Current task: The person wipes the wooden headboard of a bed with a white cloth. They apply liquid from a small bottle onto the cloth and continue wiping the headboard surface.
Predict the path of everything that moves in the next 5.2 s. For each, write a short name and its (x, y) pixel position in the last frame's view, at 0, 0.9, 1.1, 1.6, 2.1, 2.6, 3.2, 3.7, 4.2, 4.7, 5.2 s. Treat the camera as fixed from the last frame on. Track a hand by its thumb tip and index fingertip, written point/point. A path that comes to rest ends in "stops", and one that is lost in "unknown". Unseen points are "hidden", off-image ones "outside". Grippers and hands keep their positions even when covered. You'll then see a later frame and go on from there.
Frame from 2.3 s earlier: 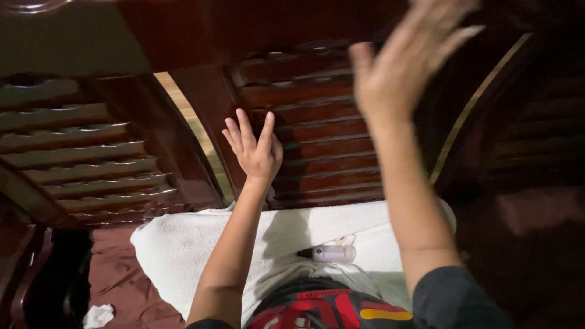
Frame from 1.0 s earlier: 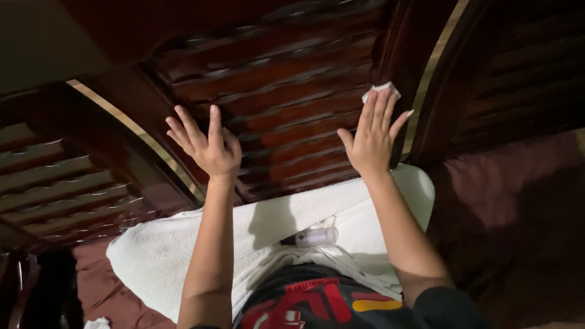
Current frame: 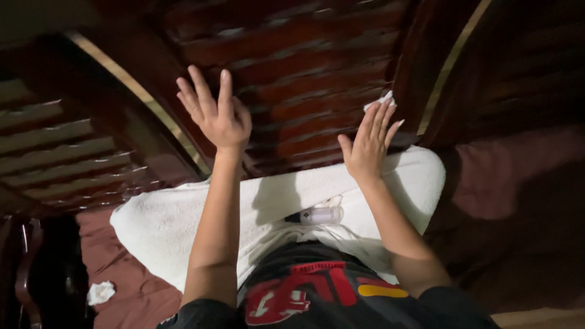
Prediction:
small white wiping cloth: (381, 101) (261, 113) (249, 129) (248, 122) (212, 69) (247, 110) (297, 81) (379, 82) (330, 118) (267, 143) (372, 126)
left hand: (227, 96)/(225, 70) (229, 152)/(192, 142) (231, 157)/(203, 146) (224, 170)/(205, 151) (224, 173)/(201, 154) (229, 172)/(205, 155) (262, 162)/(246, 138) (270, 160)/(247, 137) (264, 164)/(248, 141) (253, 174)/(238, 146) (253, 176)/(239, 149)
right hand: (337, 133)/(378, 104) (237, 156)/(255, 116) (239, 173)/(243, 138) (244, 168)/(240, 132) (196, 127)/(197, 82) (234, 158)/(235, 120) (275, 122)/(291, 83) (341, 122)/(376, 87) (286, 153)/(321, 121) (274, 175)/(262, 147) (330, 154)/(363, 128)

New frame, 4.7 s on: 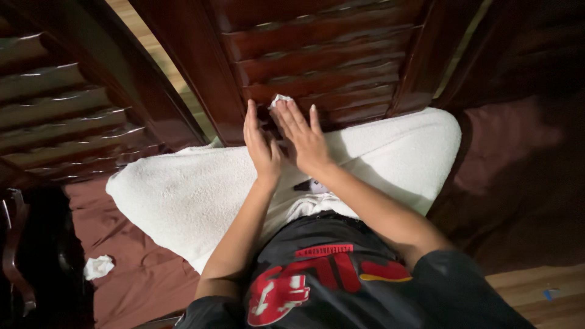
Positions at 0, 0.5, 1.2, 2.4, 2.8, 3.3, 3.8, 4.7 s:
small white wiping cloth: (281, 101) (401, 82) (342, 107) hidden (253, 130) outside hidden hidden
left hand: (266, 136)/(251, 105) (266, 139)/(252, 107) (239, 131)/(224, 114) (227, 135)/(216, 122) (227, 135)/(216, 120) (254, 126)/(226, 104) (268, 111)/(239, 83) (286, 97)/(256, 54)
right hand: (288, 138)/(276, 106) (351, 115)/(391, 84) (299, 142)/(331, 110) (250, 84)/(241, 28) (277, 164)/(267, 141) (259, 72)/(235, 18) outside outside

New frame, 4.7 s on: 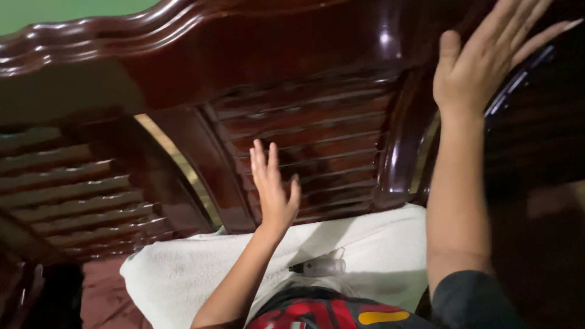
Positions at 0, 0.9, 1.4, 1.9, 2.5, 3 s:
small white wiping cloth: hidden hidden (391, 118) (362, 133) (342, 125) (323, 126)
left hand: (293, 176)/(272, 145) (298, 177)/(282, 143) (295, 183)/(274, 151) (285, 201)/(260, 172) (280, 205)/(253, 173) (296, 170)/(286, 137)
right hand: (448, 39)/outside (370, 61)/(427, 14) (344, 142)/(384, 119) (328, 154)/(355, 133) (310, 136)/(339, 119) (314, 141)/(323, 121)

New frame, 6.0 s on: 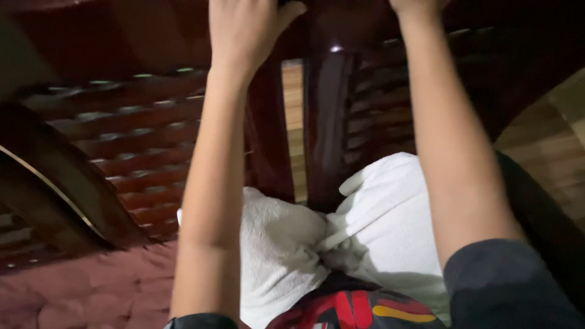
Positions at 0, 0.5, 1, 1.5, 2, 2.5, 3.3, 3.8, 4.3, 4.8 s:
small white wiping cloth: hidden hidden outside outside (352, 37) (400, 87) (339, 195) (344, 194) (343, 194) (333, 195)

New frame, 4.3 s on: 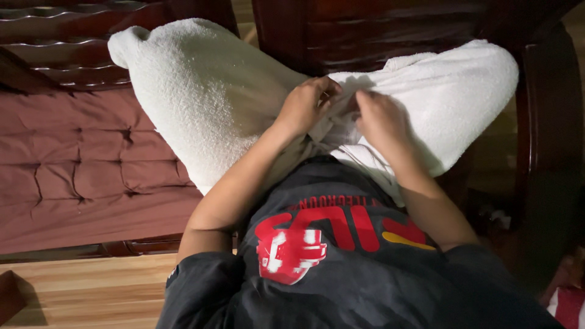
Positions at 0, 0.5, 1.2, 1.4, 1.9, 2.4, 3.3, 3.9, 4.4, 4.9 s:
small white wiping cloth: (347, 91) (335, 92) (323, 78) (326, 78) outside outside outside outside outside outside
small frosted bottle with black pump: hidden hidden (344, 132) (381, 121) (437, 44) hidden hidden hidden hidden outside
left hand: (332, 100)/(335, 89) (333, 87)/(335, 80) (315, 85)/(311, 63) (313, 86)/(324, 74) (304, 21)/outside outside outside outside outside outside
right hand: (363, 117)/(361, 98) (352, 107)/(354, 103) (353, 135)/(361, 117) (378, 134)/(376, 93) (438, 58)/outside outside unknown

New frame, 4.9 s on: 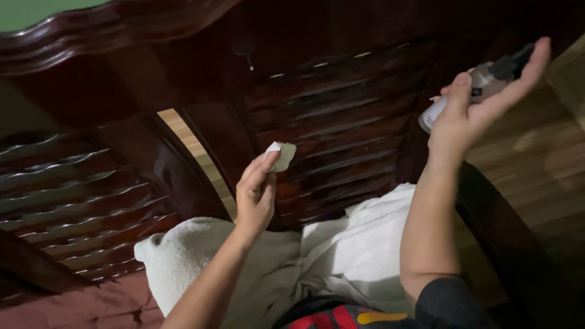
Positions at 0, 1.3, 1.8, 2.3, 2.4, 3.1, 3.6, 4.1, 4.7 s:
small white wiping cloth: (281, 155) (265, 165) (271, 168) (342, 30) (344, 3) (280, 8) (284, 48) (298, 46) (182, 30)
small frosted bottle with black pump: (471, 91) (313, 269) (279, 288) stops
left hand: (271, 176)/(278, 151) (259, 164)/(243, 158) (262, 167)/(249, 153) (246, 169)/(223, 149) (247, 170)/(224, 150) (249, 171)/(226, 149) (247, 172)/(227, 152) (246, 172)/(226, 150) (238, 175)/(219, 157)
right hand: (463, 88)/(544, 56) (307, 273)/(288, 249) (291, 186)/(285, 168) (350, 44)/(346, 22) (358, 16)/outside (234, 80)/(271, 7) (261, 107)/(287, 47) (264, 109)/(300, 51) (158, 106)/(171, 23)

